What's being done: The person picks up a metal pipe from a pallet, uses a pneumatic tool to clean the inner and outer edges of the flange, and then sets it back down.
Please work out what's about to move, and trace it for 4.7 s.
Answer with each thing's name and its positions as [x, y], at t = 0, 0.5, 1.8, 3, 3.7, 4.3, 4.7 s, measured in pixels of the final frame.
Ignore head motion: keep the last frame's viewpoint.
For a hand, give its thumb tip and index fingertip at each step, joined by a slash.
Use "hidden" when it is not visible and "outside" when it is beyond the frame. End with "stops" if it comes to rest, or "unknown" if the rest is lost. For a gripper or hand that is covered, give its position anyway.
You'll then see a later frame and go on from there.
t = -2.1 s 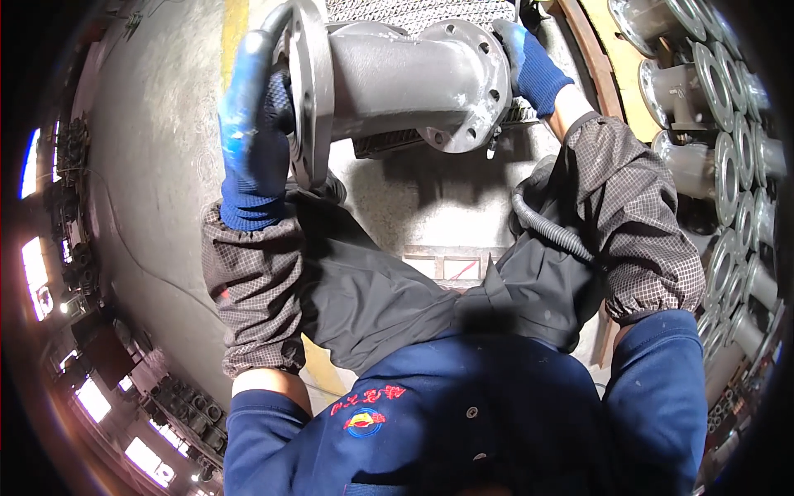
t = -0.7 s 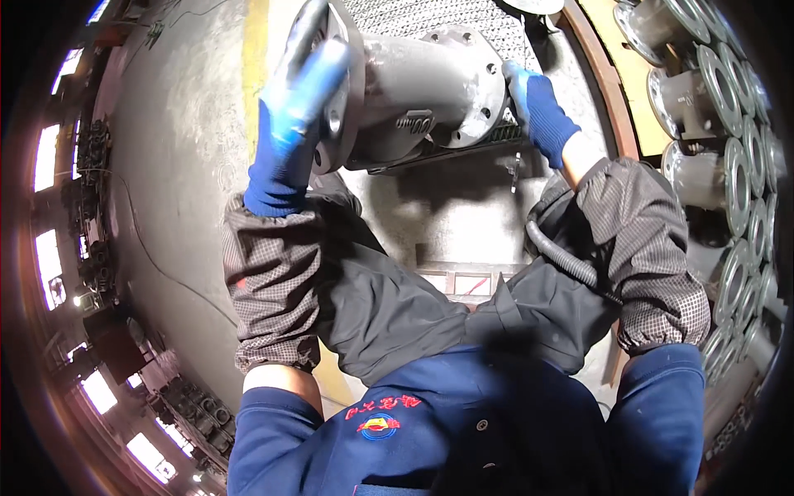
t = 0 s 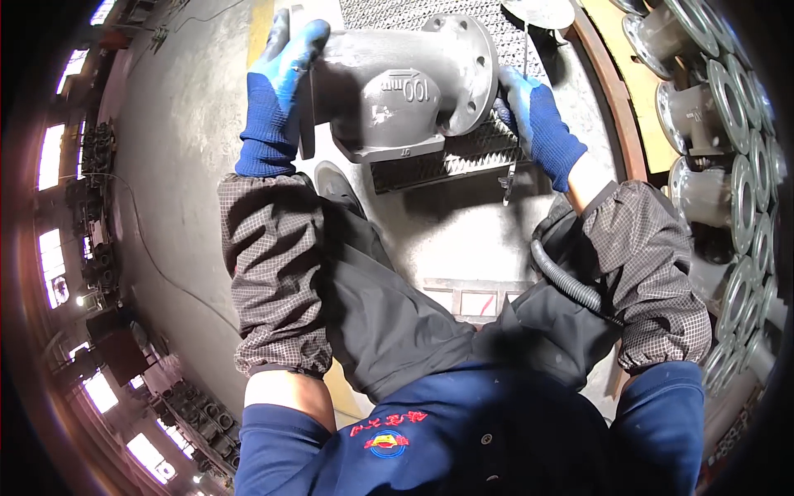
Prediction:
grey flanged metal pipe fitting: [395, 84] [372, 97] [424, 110] [437, 115] [441, 74] [474, 76] [473, 87]
pneumatic grinder with ribbed hose: hidden hidden hidden [622, 146] [520, 121] [489, 136] [436, 162]
thin dark metal scraper: [520, 112] [502, 105] [529, 108] [631, 110] [568, 130] [534, 158] [511, 139]
left hand: [309, 26]/[314, 17] [260, 68]/[281, 72] [361, 73]/[346, 33] [345, 78]/[347, 50] [349, 62]/[348, 64] [390, 84]/[357, 78] [416, 119]/[456, 126]
right hand: [502, 66]/[490, 81] [481, 48]/[467, 61] [515, 63]/[498, 73] [629, 119]/[616, 118] [546, 126]/[520, 114] [508, 142]/[480, 137] [479, 186]/[450, 161]

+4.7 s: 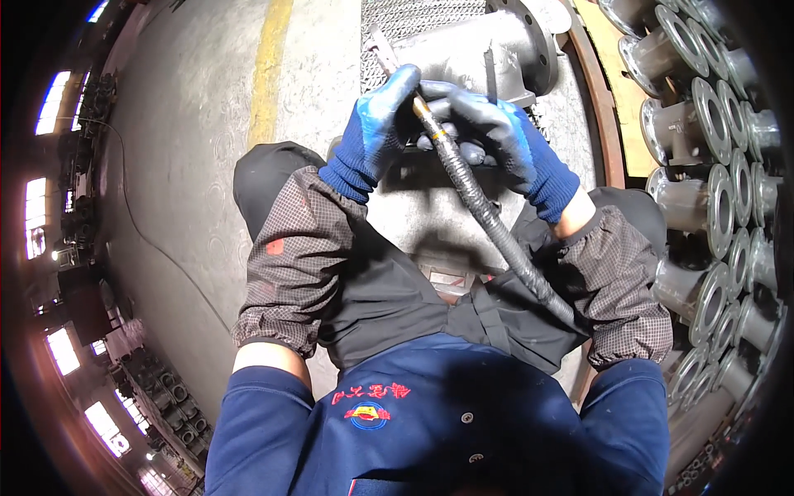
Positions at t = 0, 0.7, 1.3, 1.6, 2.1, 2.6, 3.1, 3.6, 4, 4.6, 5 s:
pneumatic grinder with ribbed hose: [422, 109] [432, 109] [559, 136] [558, 139] [552, 134] [541, 133] [483, 127] [480, 124] [497, 105] [486, 127] [494, 128]
thin dark metal scraper: [491, 93] [546, 124] [575, 144] [571, 142] [569, 136] [562, 131] [496, 101] [485, 95] [506, 76] [489, 104] [509, 109]
left hand: [410, 70]/[444, 88] [427, 74]/[460, 91] [488, 128]/[488, 133] [481, 141]/[482, 140] [491, 152]/[490, 148] [487, 165]/[478, 175] [496, 208]/[491, 205] [480, 228]/[474, 215] [476, 230]/[472, 218] [467, 192]/[464, 185] [363, 90]/[363, 84]
right hand: [458, 130]/[435, 108] [427, 135]/[432, 142] [553, 137]/[547, 142] [553, 141]/[548, 142] [546, 131]/[542, 134] [540, 139]/[533, 120] [479, 124]/[483, 132] [474, 115]/[483, 117] [491, 102]/[499, 97] [484, 125]/[493, 133] [491, 131]/[492, 136]

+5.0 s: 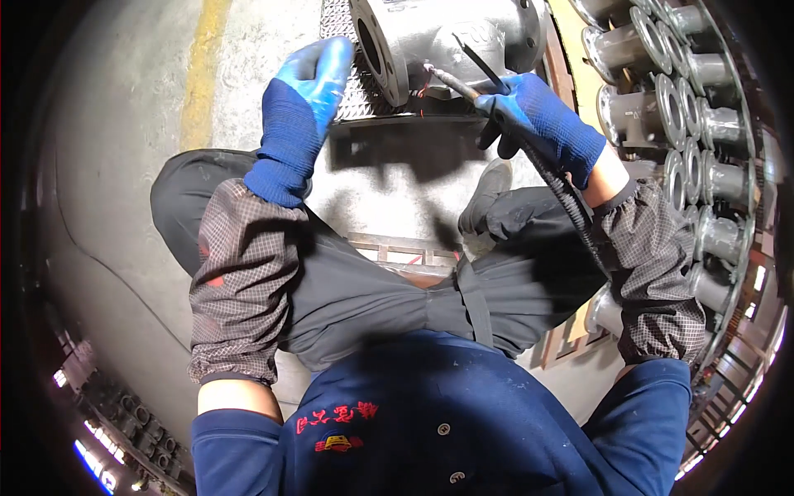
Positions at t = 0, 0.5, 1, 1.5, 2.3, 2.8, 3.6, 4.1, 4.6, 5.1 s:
grey flanged metal pipe fitting: [449, 35] [441, 32] [434, 13] [432, 13] [430, 12] [424, 7] [426, 16] [417, 13] [438, 12] [432, 45]
pneumatic grinder with ribbed hose: [481, 102] [460, 120] [395, 69] [394, 57] [403, 79] [428, 60] [424, 91] [405, 83] [497, 57] [425, 120]
thin dark metal scraper: [499, 84] [482, 120] [402, 62] hidden hidden [450, 62] [440, 90] [424, 85] [531, 79] [447, 119]
left hand: [348, 48]/[340, 45] [366, 3]/outside outside outside outside outside outside outside outside [340, 3]/[368, 5]
right hand: [481, 105]/[475, 110] [460, 128]/[449, 107] [391, 74]/[389, 53] [396, 67]/[392, 48] [400, 87]/[392, 68] [429, 70]/[418, 47] [424, 95]/[415, 78] [409, 87]/[400, 70] [495, 67]/[485, 47] [429, 131]/[414, 109]

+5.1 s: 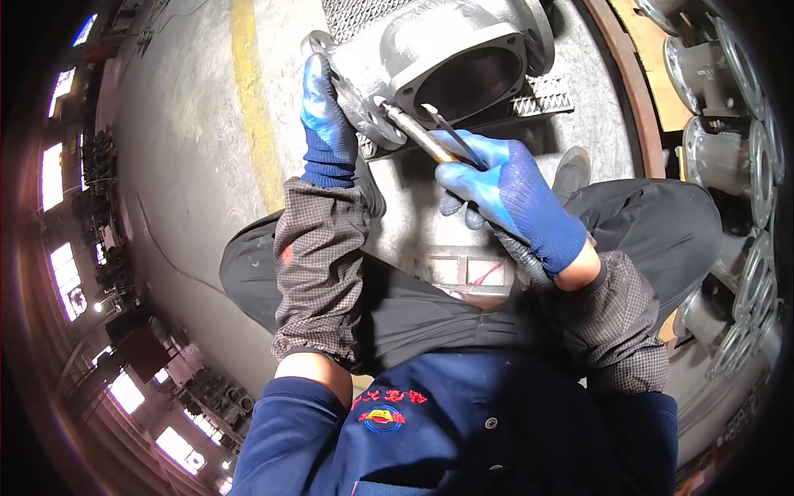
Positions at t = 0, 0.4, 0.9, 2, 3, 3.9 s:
grey flanged metal pipe fitting: [432, 62] [429, 73] [436, 54] [408, 40] [392, 32] [403, 28]
pneumatic grinder with ribbed hose: [444, 156] [414, 183] [437, 153] [547, 1] [509, 57] [514, 54]
thin dark metal scraper: [469, 149] [465, 142] [460, 131] outside [529, 55] [540, 47]
left hand: [315, 57]/[350, 41] [305, 70]/[341, 48] [307, 53]/[345, 35] [298, 28]/[326, 14] [286, 24]/[314, 10] [296, 21]/[318, 10]
right hand: [447, 172]/[434, 143] [414, 199]/[409, 165] [440, 163]/[433, 122] outside [500, 57]/[491, 55] [512, 49]/[496, 55]

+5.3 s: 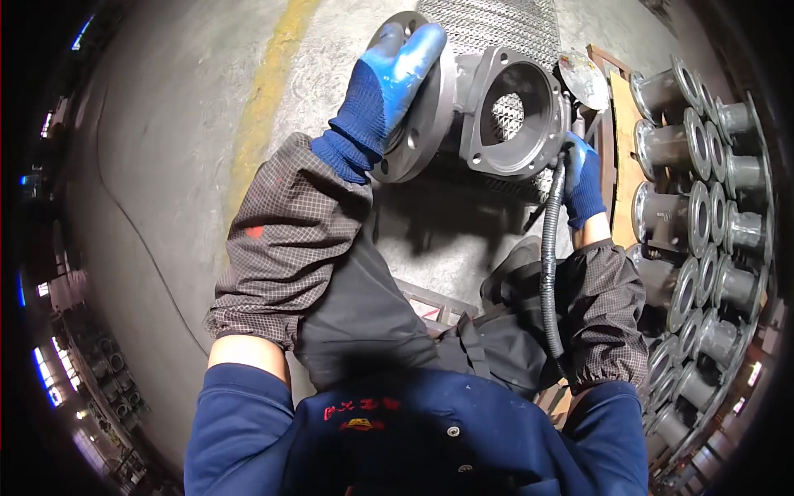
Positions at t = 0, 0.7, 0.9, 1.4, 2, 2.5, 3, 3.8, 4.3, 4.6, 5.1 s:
grey flanged metal pipe fitting: [471, 109] [442, 85] [437, 76] [417, 107] [495, 119] [535, 134] [531, 107] [470, 78] [467, 77] [495, 103] [495, 103]
pneumatic grinder with ribbed hose: [564, 149] [566, 128] [586, 122] [514, 105] [598, 139] [598, 186] [599, 183] [579, 206] [584, 195] [603, 199] [560, 229]
thin dark metal scraper: [588, 134] [589, 115] [609, 128] [537, 122] [614, 160] [611, 190] [613, 195] [601, 223] [600, 212] [621, 222] [564, 240]
left hand: [438, 53]/[426, 33] [449, 31]/[416, 3] [437, 9]/[405, 1] [419, 79]/[422, 48] [467, 41]/[458, 50] [598, 82]/[582, 73] [549, 23]/[548, 15] [425, 2]/[417, 10] [414, 20]/[419, 39] [468, 146]/[485, 169] [559, 185]/[574, 205]
right hand: [566, 135]/[553, 133] [564, 111]/[552, 107] [583, 114]/[569, 102] [485, 108]/[490, 92] [592, 137]/[582, 127] [604, 171]/[593, 163] [600, 173]/[585, 169] [587, 216]/[568, 201] [591, 207]/[573, 190] [611, 216]/[580, 195] [550, 247]/[519, 259]

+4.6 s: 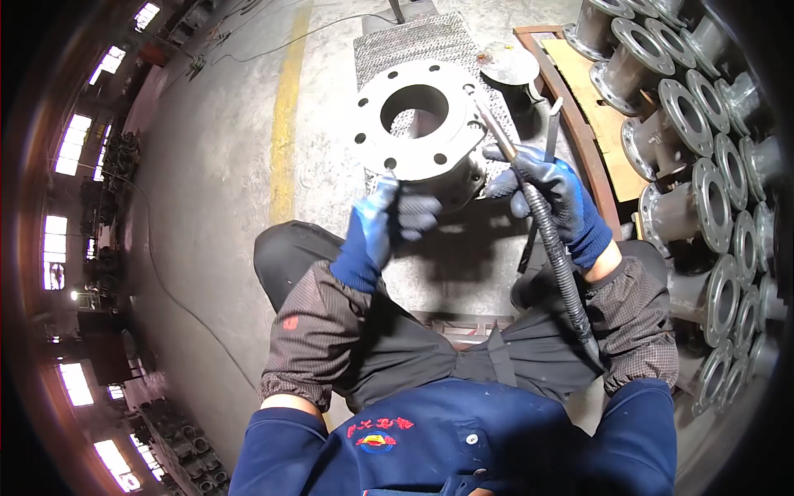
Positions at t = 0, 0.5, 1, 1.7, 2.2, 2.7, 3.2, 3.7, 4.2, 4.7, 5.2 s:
grey flanged metal pipe fitting: [419, 130] [419, 130] [419, 130] [421, 144] [616, 88] [733, 232] [748, 206] stops
pneumatic grinder with ribbed hose: [509, 151] [468, 198] [534, 266] hidden hidden hidden hidden hidden hidden hidden hidden
thin dark metal scraper: [548, 161] [496, 207] [544, 184] hidden hidden hidden [747, 309] [605, 238] [563, 146] [558, 97] [521, 113]
left hand: [391, 173]/[422, 184] [458, 163]/[497, 173] [465, 210]/[469, 217] [348, 111]/[368, 109] [554, 14]/[557, 3] unknown
right hand: [528, 162]/[497, 162] [474, 218]/[463, 242] [534, 186]/[539, 193] [460, 78]/[455, 93] [734, 141]/[718, 144] unknown

